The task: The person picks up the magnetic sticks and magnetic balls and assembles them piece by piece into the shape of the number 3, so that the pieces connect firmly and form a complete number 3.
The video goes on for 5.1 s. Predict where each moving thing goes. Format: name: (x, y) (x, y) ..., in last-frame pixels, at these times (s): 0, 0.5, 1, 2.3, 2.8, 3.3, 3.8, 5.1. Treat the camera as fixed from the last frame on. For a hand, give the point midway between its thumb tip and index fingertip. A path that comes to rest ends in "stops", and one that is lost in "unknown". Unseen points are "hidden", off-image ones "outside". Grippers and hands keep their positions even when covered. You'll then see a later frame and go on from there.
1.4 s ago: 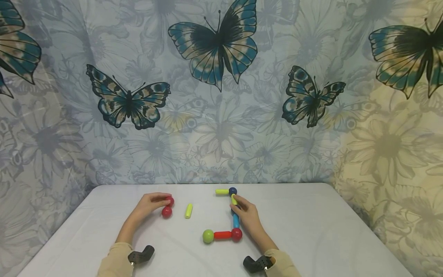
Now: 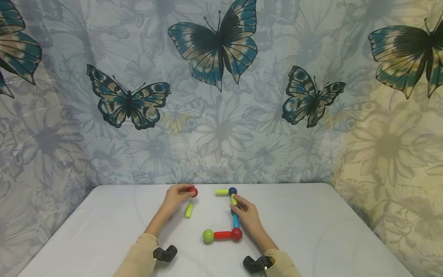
red magnetic ball: (193, 192) (201, 192) (205, 193) (211, 192) stops
left hand: (199, 190) (207, 189) (212, 190) (217, 190) (217, 189) (209, 190) (201, 197) (198, 211)

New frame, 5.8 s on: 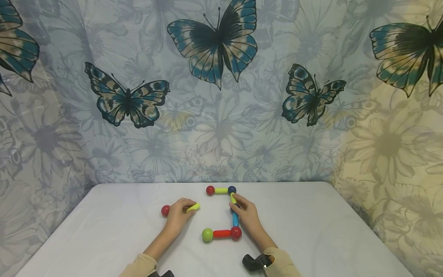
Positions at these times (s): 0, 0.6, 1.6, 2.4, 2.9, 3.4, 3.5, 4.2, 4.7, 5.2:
lime green magnetic stick: (193, 208) (203, 208) (217, 207) (224, 210) stops
left hand: (201, 209) (211, 208) (227, 209) (233, 208) (229, 206) (220, 206) (216, 204) (198, 202) (183, 205) (177, 211)

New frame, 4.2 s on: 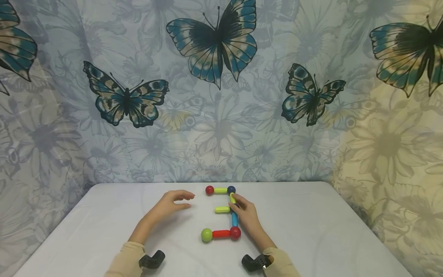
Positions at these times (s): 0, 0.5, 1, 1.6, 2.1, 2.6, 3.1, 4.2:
red magnetic ball: (165, 211) (165, 211) (166, 210) (171, 206) (187, 203) (203, 206) (208, 209) hidden
left hand: (198, 202) (182, 205) (176, 211) (180, 208) (197, 203) (212, 207) (217, 211) unknown

